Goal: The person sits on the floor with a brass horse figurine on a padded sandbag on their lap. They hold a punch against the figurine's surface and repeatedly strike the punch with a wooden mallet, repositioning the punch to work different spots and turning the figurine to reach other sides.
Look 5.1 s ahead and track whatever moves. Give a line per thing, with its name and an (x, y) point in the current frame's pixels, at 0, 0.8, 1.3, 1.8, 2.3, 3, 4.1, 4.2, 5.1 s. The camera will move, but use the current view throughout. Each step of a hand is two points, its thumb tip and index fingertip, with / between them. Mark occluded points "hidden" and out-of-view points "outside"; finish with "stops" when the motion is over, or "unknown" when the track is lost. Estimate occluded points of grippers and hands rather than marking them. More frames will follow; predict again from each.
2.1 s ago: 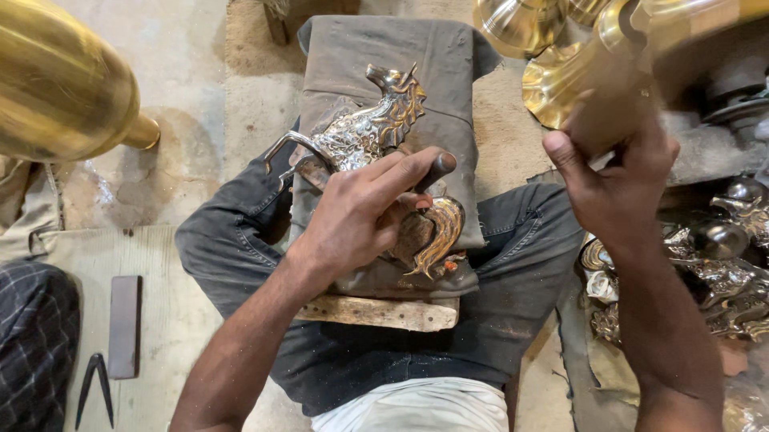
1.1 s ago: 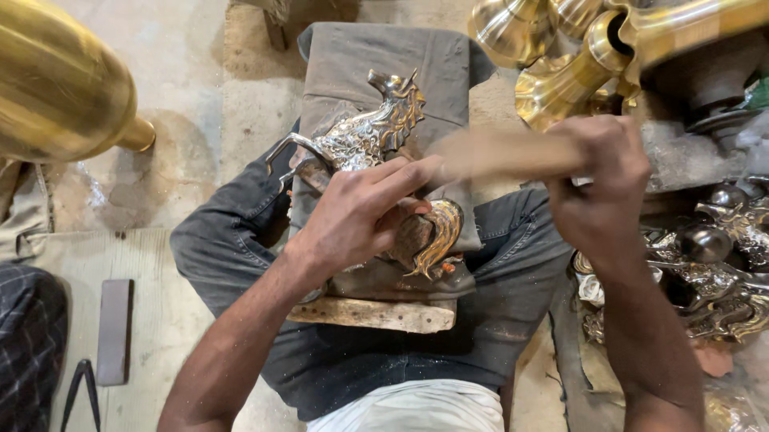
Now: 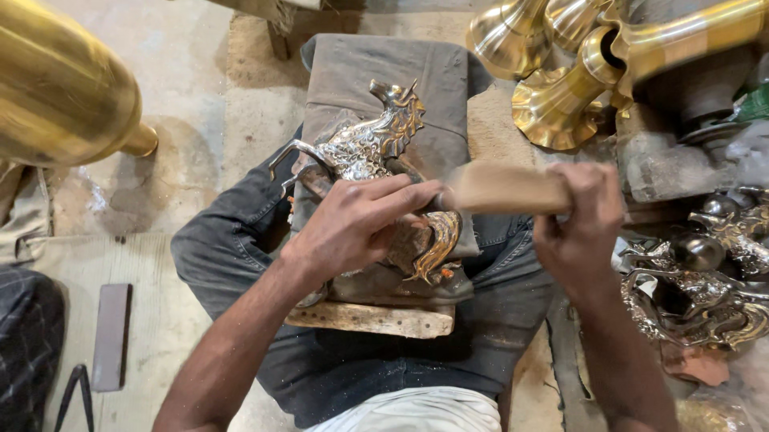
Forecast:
wooden stick mallet: (511, 190) (538, 139) (466, 148) (444, 184) (434, 199) (461, 149) (428, 196) (425, 203) (445, 160)
dark metal punch: (433, 202) (394, 190) (397, 201) (390, 208) (389, 217) (397, 210) (387, 216) (380, 223) (390, 212)
left hand: (400, 224)/(430, 196) (370, 215)/(402, 167) (371, 216)/(397, 182) (366, 222)/(393, 194) (367, 225)/(398, 188) (359, 232)/(397, 189) (358, 233)/(391, 201) (357, 234)/(391, 200) (356, 230)/(391, 190)
right hand: (552, 196)/(546, 173) (527, 234)/(549, 210) (525, 262)/(558, 197) (526, 269)/(543, 200) (522, 263)/(528, 204) (526, 266)/(544, 202) (515, 273)/(529, 202) (513, 273)/(524, 207) (525, 258)/(538, 194)

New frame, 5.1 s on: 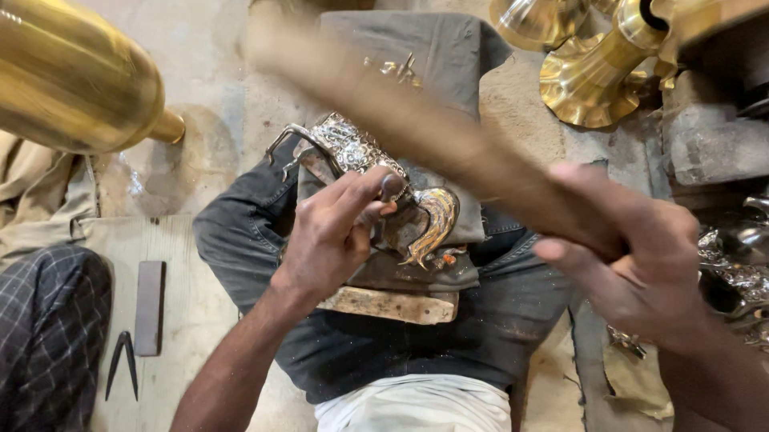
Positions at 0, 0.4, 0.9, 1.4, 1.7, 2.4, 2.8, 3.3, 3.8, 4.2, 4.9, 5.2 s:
wooden stick mallet: (439, 138) (423, 130) (429, 152) (422, 171) (435, 150) (428, 164) (497, 99) (494, 94) (506, 76) (488, 92) (490, 89) (528, 78)
dark metal punch: (387, 194) (388, 194) (389, 190) (384, 193) (387, 186) (382, 192) (420, 126) (424, 118) (424, 115) (420, 119) (414, 129) (411, 132)
left hand: (355, 213)/(385, 172) (357, 216)/(385, 174) (361, 212)/(387, 172) (353, 211)/(383, 167) (351, 212)/(384, 163) (359, 205)/(382, 169) (410, 159)/(412, 109) (415, 153)/(415, 108) (412, 156)/(414, 109) (405, 159)/(411, 110) (401, 163)/(409, 109) (398, 163)/(408, 113)
right hand: (526, 244)/(539, 173) (526, 248)/(533, 185) (528, 239)/(534, 181) (523, 241)/(528, 178) (531, 239)/(538, 171) (532, 236)/(536, 168) (542, 197)/(571, 133) (560, 149)/(561, 93) (571, 146)/(558, 97) (582, 147)/(562, 100) (561, 160)/(561, 93) (574, 146)/(565, 95)

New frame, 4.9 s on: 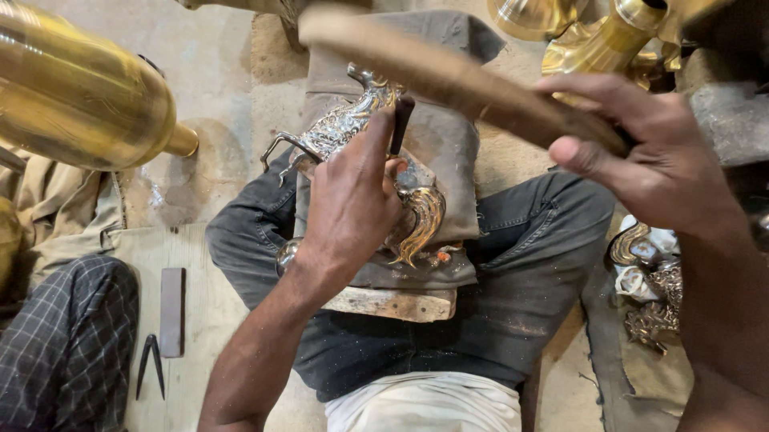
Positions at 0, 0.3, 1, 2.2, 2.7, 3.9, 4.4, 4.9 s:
wooden stick mallet: (469, 86) (506, 72) (494, 71) (447, 84) (432, 94) (414, 145) (415, 161) (426, 145)
dark metal punch: (399, 130) (398, 133) (392, 141) (380, 164) (378, 171) (376, 180) stops
left hand: (390, 163)/(392, 111) (387, 164)/(392, 115) (377, 175)/(389, 116) (366, 187)/(372, 136) (362, 191)/(373, 146) (358, 203)/(367, 166) (357, 200)/(361, 160) (361, 199)/(363, 170)
right hand: (544, 153)/(540, 85) (555, 137)/(545, 86) (546, 157)/(538, 88) (528, 184)/(521, 114) (539, 202)/(530, 136) (538, 231)/(525, 149) (520, 214)/(504, 154) (538, 224)/(518, 155)

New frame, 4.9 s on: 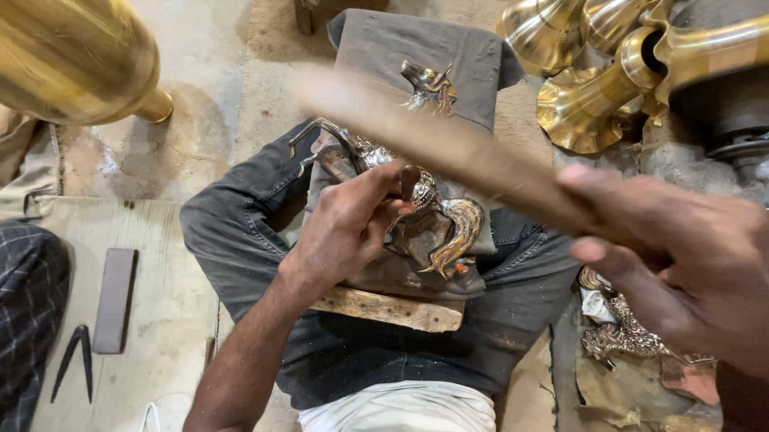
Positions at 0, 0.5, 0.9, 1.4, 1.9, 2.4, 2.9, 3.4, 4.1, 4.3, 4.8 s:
wooden stick mallet: (475, 162) (470, 141) (606, 87) (635, 133) (631, 149) (513, 86) (457, 132) (463, 118) (493, 110) (602, 7) (606, 28)
dark metal punch: (406, 188) (406, 189) (404, 181) (402, 171) (400, 160) (404, 171) (407, 176) (410, 164) (415, 168) (417, 160) (427, 171)
left hand: (388, 204)/(401, 175) (385, 207)/(405, 174) (377, 309)/(425, 281) (400, 320)/(434, 299) (401, 192)/(404, 137) (399, 189)/(410, 142) (402, 184)/(416, 152) (408, 187)/(421, 140) (409, 193)/(429, 141) (414, 193)/(432, 141) (419, 198)/(443, 147)
right hand: (581, 254)/(566, 186) (585, 248)/(578, 179) (622, 207)/(640, 163) (616, 210)/(642, 170) (570, 178)/(604, 161) (560, 143)/(556, 123) (529, 122)/(524, 101) (545, 126)/(543, 102) (540, 130)/(537, 103) (534, 127)/(546, 112) (550, 137)/(544, 113)

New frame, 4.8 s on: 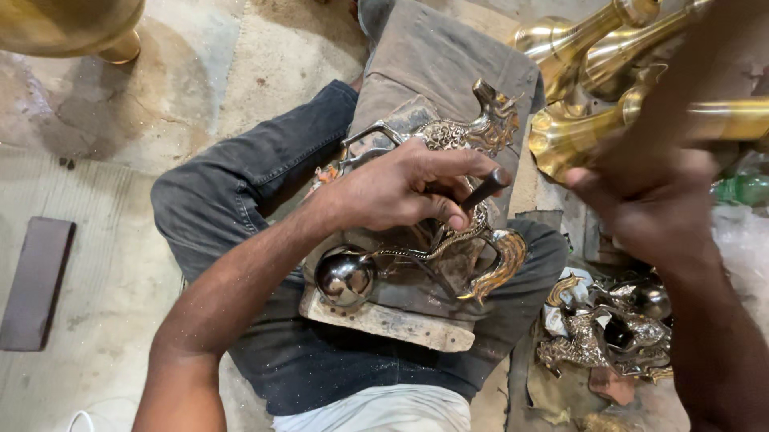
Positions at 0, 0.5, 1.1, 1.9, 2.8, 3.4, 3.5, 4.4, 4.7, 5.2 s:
wooden stick mallet: (673, 96) (726, 119) (546, 175) (627, 181) (562, 193) (606, 198) (680, 208) (555, 205) (579, 213) (552, 215)
dark metal punch: (478, 194) (482, 195) (483, 202) (490, 206) (484, 214) (491, 221) (491, 221) (491, 228) (493, 229) (490, 237)
left hand: (463, 220)/(501, 174) (466, 226)/(504, 185) (470, 233)/(505, 188) (470, 242)/(517, 187) (468, 253)/(521, 197) (467, 261)/(521, 204) (468, 260)/(519, 207) (466, 263)/(520, 211) (466, 267)/(521, 213) (468, 273)/(523, 221)
right hand: (591, 181)/(592, 157) (590, 189)/(610, 166) (585, 197)/(601, 180) (587, 204)/(604, 185) (578, 215)/(602, 197) (571, 219)/(592, 208) (569, 217)/(593, 217) (564, 226)/(588, 226) (568, 234)/(590, 231) (560, 243)/(581, 233)

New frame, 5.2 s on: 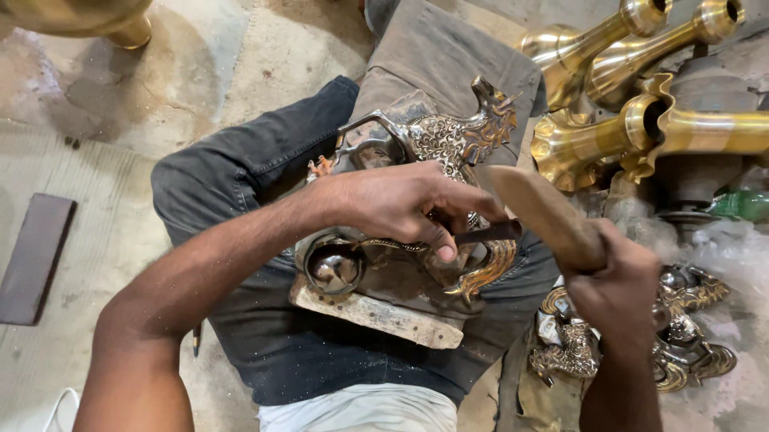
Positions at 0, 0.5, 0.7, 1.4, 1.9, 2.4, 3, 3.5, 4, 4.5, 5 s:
wooden stick mallet: (548, 218) (605, 241) (583, 230) (645, 201) (621, 211) (586, 184) (663, 153) (632, 140) (630, 139) (612, 136) (619, 128)
dark metal punch: (483, 234) (377, 38) (356, 91) (369, 146) (433, 108) (466, 146) (458, 144) (458, 143) stops
engraved brass horse figurine: (447, 168) (447, 168) (452, 184) (466, 183) (458, 180) stops
left hand: (458, 268)/(516, 219) (401, 105)/(397, 35) (359, 113)/(371, 59) (372, 176)/(375, 131) (430, 150)/(449, 99) (433, 158)/(491, 125) (431, 165)/(477, 124) (432, 164)/(479, 122) (424, 162)/(475, 126) (421, 160)/(478, 129) (423, 161)/(474, 124)
right hand: (556, 246)/(577, 237) (502, 293)/(519, 279) (474, 291)/(497, 281) (534, 256)/(553, 247) (553, 265)/(583, 252) (584, 222)/(612, 213) (614, 159)/(641, 139) (621, 158)/(638, 137) (611, 152)/(635, 124) (613, 146)/(638, 121) (609, 140)/(636, 117)

